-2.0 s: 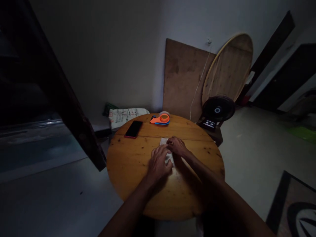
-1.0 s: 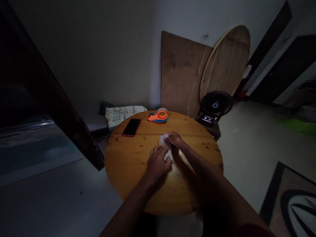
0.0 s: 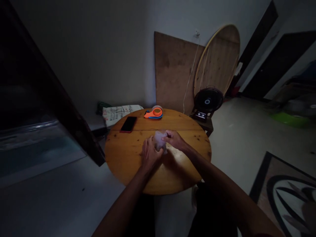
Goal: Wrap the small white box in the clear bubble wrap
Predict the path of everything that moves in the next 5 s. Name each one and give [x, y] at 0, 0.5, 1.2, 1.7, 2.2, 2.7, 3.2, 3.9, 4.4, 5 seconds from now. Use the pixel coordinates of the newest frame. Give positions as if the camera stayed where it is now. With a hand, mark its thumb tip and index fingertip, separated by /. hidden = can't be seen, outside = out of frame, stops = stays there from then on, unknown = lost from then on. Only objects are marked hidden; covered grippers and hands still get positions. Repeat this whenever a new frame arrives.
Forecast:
clear bubble wrap: [160, 141] [161, 146] [159, 152] [160, 152] [165, 150] [163, 144] [163, 145] stops
small white box: [160, 144] [161, 147] [159, 152] [160, 152] [165, 150] [163, 145] stops
left hand: [161, 148]/[154, 137] [160, 149]/[161, 144] [156, 159]/[160, 149] [158, 155]/[161, 151] [165, 150]/[165, 149] [163, 144]/[163, 138] [163, 144]/[164, 139] [163, 144]/[163, 142] [162, 145]/[162, 141] [163, 141]/[164, 142]
right hand: [162, 139]/[165, 139] [165, 148]/[162, 147] [165, 157]/[160, 152] [162, 155]/[159, 151] [166, 157]/[165, 148] [165, 148]/[164, 140] [165, 147]/[163, 140] [166, 146]/[163, 142] [166, 146]/[162, 142] [165, 142]/[161, 142]

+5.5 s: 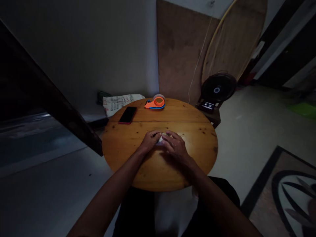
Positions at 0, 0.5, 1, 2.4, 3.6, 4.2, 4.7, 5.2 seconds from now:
left hand: [162, 134]/[164, 136] [162, 133]/[164, 134] [164, 134]/[163, 134] [159, 133]/[160, 130] [162, 136]/[161, 130] [162, 135]/[161, 127] [162, 136]/[162, 132] [162, 136]/[164, 135]
right hand: [164, 141]/[162, 136] [164, 141]/[162, 139] [165, 142]/[166, 135] [169, 140]/[168, 135] [170, 136]/[168, 130] [164, 131]/[162, 132] [165, 142]/[161, 137] [165, 141]/[162, 140]

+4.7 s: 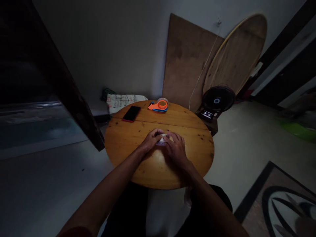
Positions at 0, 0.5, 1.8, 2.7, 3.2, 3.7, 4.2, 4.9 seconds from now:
right hand: [166, 143]/[162, 138] [166, 142]/[164, 140] [165, 144]/[166, 135] [172, 141]/[170, 135] [175, 140]/[171, 136] [175, 140]/[171, 136] [170, 142]/[167, 135] [169, 143]/[165, 138]

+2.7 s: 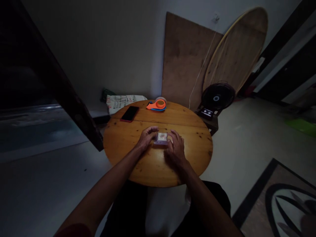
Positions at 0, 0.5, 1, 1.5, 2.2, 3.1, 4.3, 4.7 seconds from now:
left hand: [157, 133]/[158, 129] [158, 134]/[158, 130] [160, 137]/[163, 135] [160, 138]/[164, 135] [161, 138]/[161, 136] [160, 138]/[161, 136] [156, 134]/[157, 132] [156, 133]/[156, 132]

